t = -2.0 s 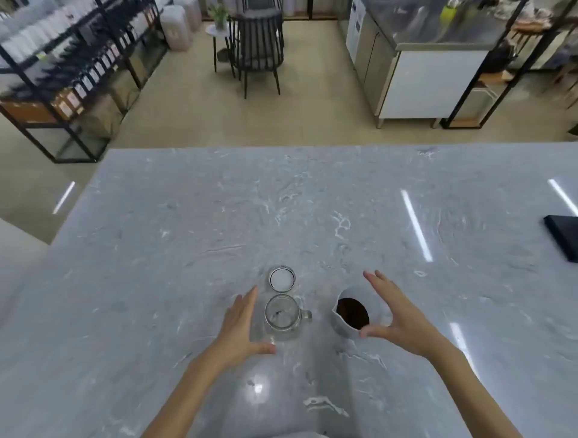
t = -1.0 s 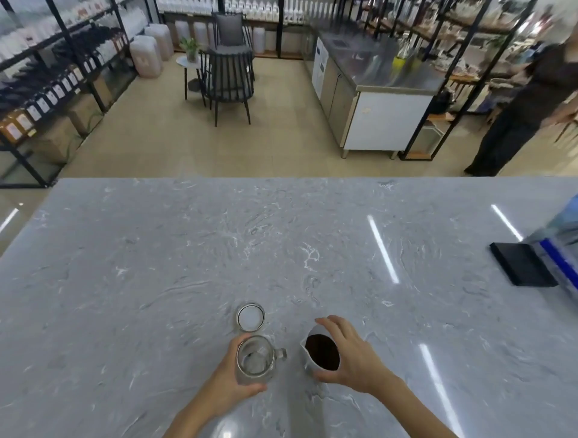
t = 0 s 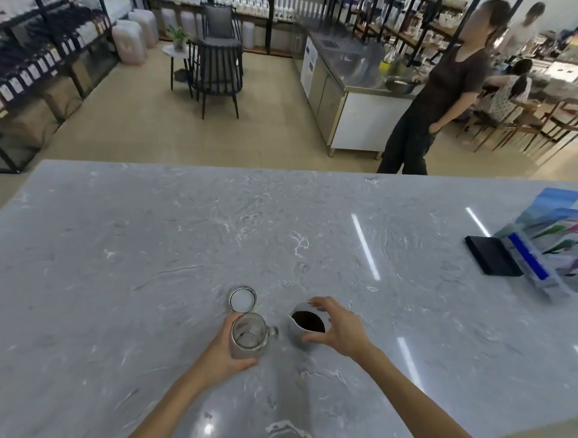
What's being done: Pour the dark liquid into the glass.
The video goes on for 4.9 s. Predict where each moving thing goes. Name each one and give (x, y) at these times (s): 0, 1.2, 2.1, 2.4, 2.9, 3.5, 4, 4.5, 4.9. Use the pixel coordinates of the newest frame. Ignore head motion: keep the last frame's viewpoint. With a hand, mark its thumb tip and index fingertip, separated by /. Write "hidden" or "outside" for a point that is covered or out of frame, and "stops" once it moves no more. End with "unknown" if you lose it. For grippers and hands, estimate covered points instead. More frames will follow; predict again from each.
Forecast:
glass jar with handle: (249, 335) (250, 336) (252, 329) (257, 326) (259, 324) (260, 324) (280, 287) (291, 274) (294, 272)
clear plastic measuring cup: (308, 323) (280, 316) (276, 312) (280, 308) (286, 304) (282, 302) (308, 260) (321, 245) (322, 242)
left hand: (259, 364)/(247, 317) (263, 356)/(250, 313) (260, 353)/(245, 321) (264, 351)/(249, 312) (265, 348)/(250, 310) (269, 349)/(252, 310) (290, 315)/(271, 271) (298, 301)/(280, 255) (302, 298)/(283, 252)
right hand: (301, 337)/(310, 301) (274, 335)/(270, 296) (268, 329)/(264, 295) (269, 327)/(267, 298) (275, 323)/(271, 297) (278, 317)/(276, 299) (301, 278)/(296, 257) (314, 262)/(308, 241) (317, 259)/(312, 237)

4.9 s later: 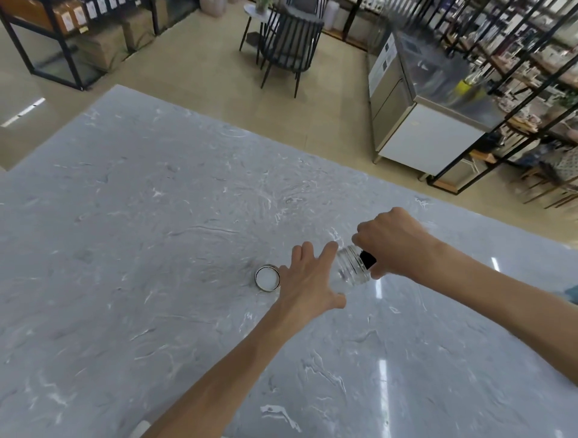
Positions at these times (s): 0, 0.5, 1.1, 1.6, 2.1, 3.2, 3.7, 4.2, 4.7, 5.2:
glass jar with handle: (340, 270) (333, 272) (317, 276) (312, 275) (314, 272) (316, 272) (315, 273) (316, 271) stops
clear plastic measuring cup: (381, 251) (376, 257) (361, 257) (354, 256) (360, 250) (363, 249) (359, 252) (363, 250) (358, 240) (358, 246)
left hand: (340, 298)/(334, 247) (334, 299)/(330, 247) (322, 302)/(317, 250) (318, 305)/(311, 253) (320, 300)/(314, 249) (323, 299)/(316, 248) (320, 298)/(314, 248) (322, 298)/(316, 249) (319, 293)/(310, 245) (321, 292)/(312, 244)
right hand: (369, 265)/(370, 242) (362, 269)/(368, 247) (347, 274)/(348, 248) (340, 277)/(339, 250) (347, 270)/(349, 248) (346, 271)/(347, 245) (346, 272)/(344, 246) (348, 272)/(348, 248) (344, 265)/(344, 239) (345, 262)/(343, 240)

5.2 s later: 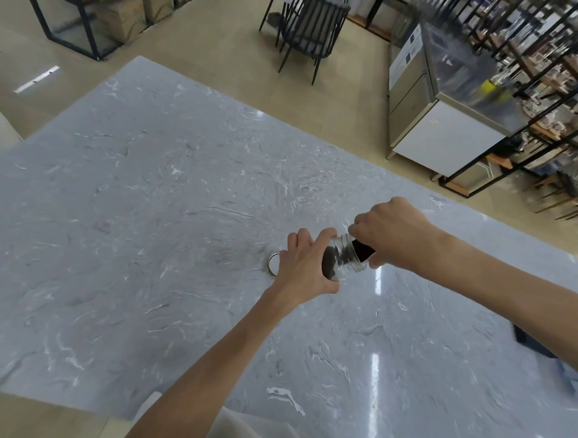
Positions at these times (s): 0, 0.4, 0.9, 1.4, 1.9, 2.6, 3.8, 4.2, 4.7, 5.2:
glass jar with handle: (333, 258) (339, 256) (345, 253) (348, 251) (350, 252) (350, 253) (354, 252) (363, 250) (372, 237) (372, 225)
clear plastic measuring cup: (381, 240) (385, 235) (397, 222) (401, 220) (402, 223) (399, 223) (405, 222) (418, 216) (424, 191) (429, 178)
left hand: (338, 284)/(332, 234) (343, 283)/(335, 234) (349, 280)/(341, 230) (354, 277)/(344, 227) (355, 278)/(345, 227) (356, 278)/(342, 228) (359, 280)/(347, 228) (370, 276)/(357, 224) (381, 262)/(364, 212) (379, 248)/(365, 202)
right hand: (366, 255)/(366, 233) (371, 254)/(370, 231) (378, 245)/(378, 224) (382, 244)/(379, 221) (381, 247)/(380, 224) (379, 243)/(376, 221) (384, 242)/(379, 221) (399, 241)/(397, 219) (413, 233)/(409, 205) (397, 212)/(384, 197)

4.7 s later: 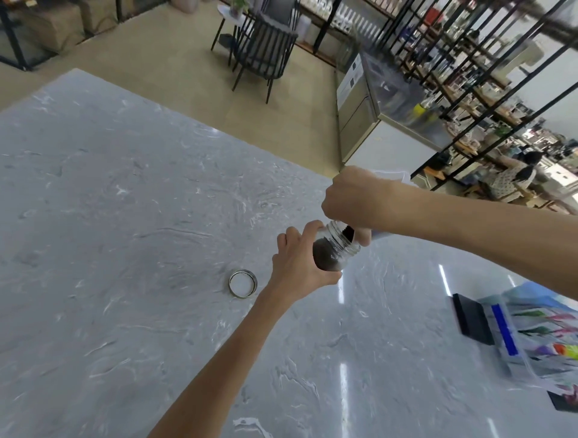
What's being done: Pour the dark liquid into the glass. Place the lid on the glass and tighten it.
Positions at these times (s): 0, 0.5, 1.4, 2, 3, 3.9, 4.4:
glass jar with handle: (330, 250) (329, 238) (329, 238) (325, 240) (329, 242) (286, 256) (293, 289)
clear plastic measuring cup: (372, 204) (375, 192) (370, 192) (369, 195) (376, 197) (351, 219) (361, 299)
left hand: (340, 273)/(321, 226) (337, 260)/(322, 216) (337, 259)/(321, 216) (331, 263)/(316, 217) (337, 265)/(320, 220) (303, 285)/(279, 227) (304, 319)/(291, 254)
right hand: (366, 244)/(360, 218) (351, 225)/(338, 211) (365, 228)/(357, 204) (361, 230)/(355, 203) (366, 234)/(359, 206) (346, 238)/(335, 184) (370, 314)/(368, 260)

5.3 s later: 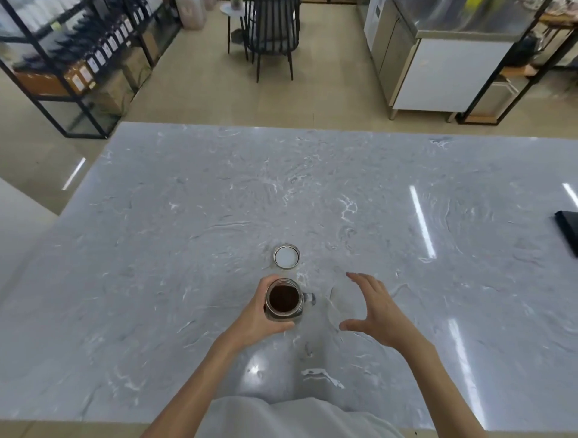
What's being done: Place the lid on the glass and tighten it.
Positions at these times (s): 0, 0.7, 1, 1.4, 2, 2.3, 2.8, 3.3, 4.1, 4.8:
glass jar with handle: (284, 301) (281, 306) (280, 306) (279, 306) (279, 307) (277, 307) (271, 311) (270, 312) (275, 311) (266, 310)
gold metal jar lid: (286, 256) (286, 256) (286, 256) (284, 256) (302, 256) (295, 281) (275, 304) (276, 302) (275, 303) (267, 304)
left hand: (296, 323)/(285, 275) (291, 330)/(283, 283) (294, 327)/(283, 282) (290, 325)/(279, 281) (294, 324)/(283, 282) (293, 329)/(283, 284) (293, 330)/(281, 284) (290, 330)/(280, 283) (289, 330)/(282, 290) (280, 331)/(285, 288)
right hand: (337, 324)/(348, 271) (338, 338)/(358, 267) (304, 256)/(311, 237) (281, 274)/(278, 243) (304, 241)/(297, 251) (292, 289)/(302, 268) (275, 316)/(259, 284) (273, 318)/(263, 284) (278, 291)/(297, 257) (257, 320)/(258, 289)

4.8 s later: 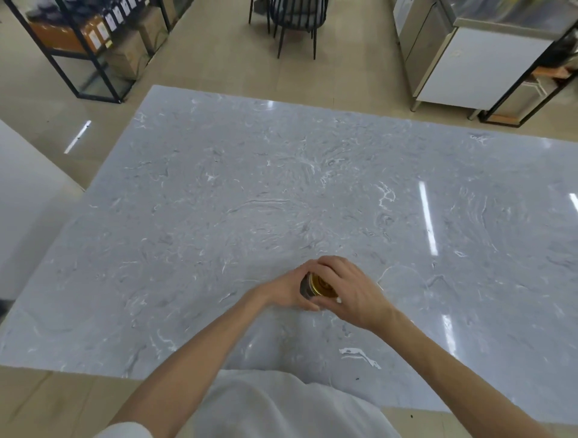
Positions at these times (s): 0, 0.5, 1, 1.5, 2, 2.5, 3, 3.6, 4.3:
glass jar with handle: (314, 288) (309, 286) (307, 283) (303, 288) (301, 261) (306, 264) (313, 216) (316, 204) (316, 204)
clear plastic measuring cup: (391, 291) (391, 291) (391, 291) (391, 291) (391, 291) (391, 291) (391, 291) (391, 291) (398, 243)
gold metal jar lid: (323, 283) (314, 277) (311, 275) (307, 276) (303, 252) (311, 258) (316, 206) (318, 193) (318, 193)
left hand: (325, 310)/(329, 269) (326, 285)/(325, 274) (309, 270)/(313, 269) (309, 282)/(313, 278) (323, 261)/(306, 253) (312, 283)/(290, 240) (316, 229)/(319, 204) (328, 233)/(333, 223) (378, 264)/(350, 221)
right hand: (312, 297)/(311, 267) (300, 272)/(309, 264) (298, 273)/(298, 262) (296, 269)/(295, 267) (293, 268)/(318, 239) (306, 281)/(307, 234) (303, 230)/(316, 204) (438, 236)/(425, 252) (414, 245)/(401, 241)

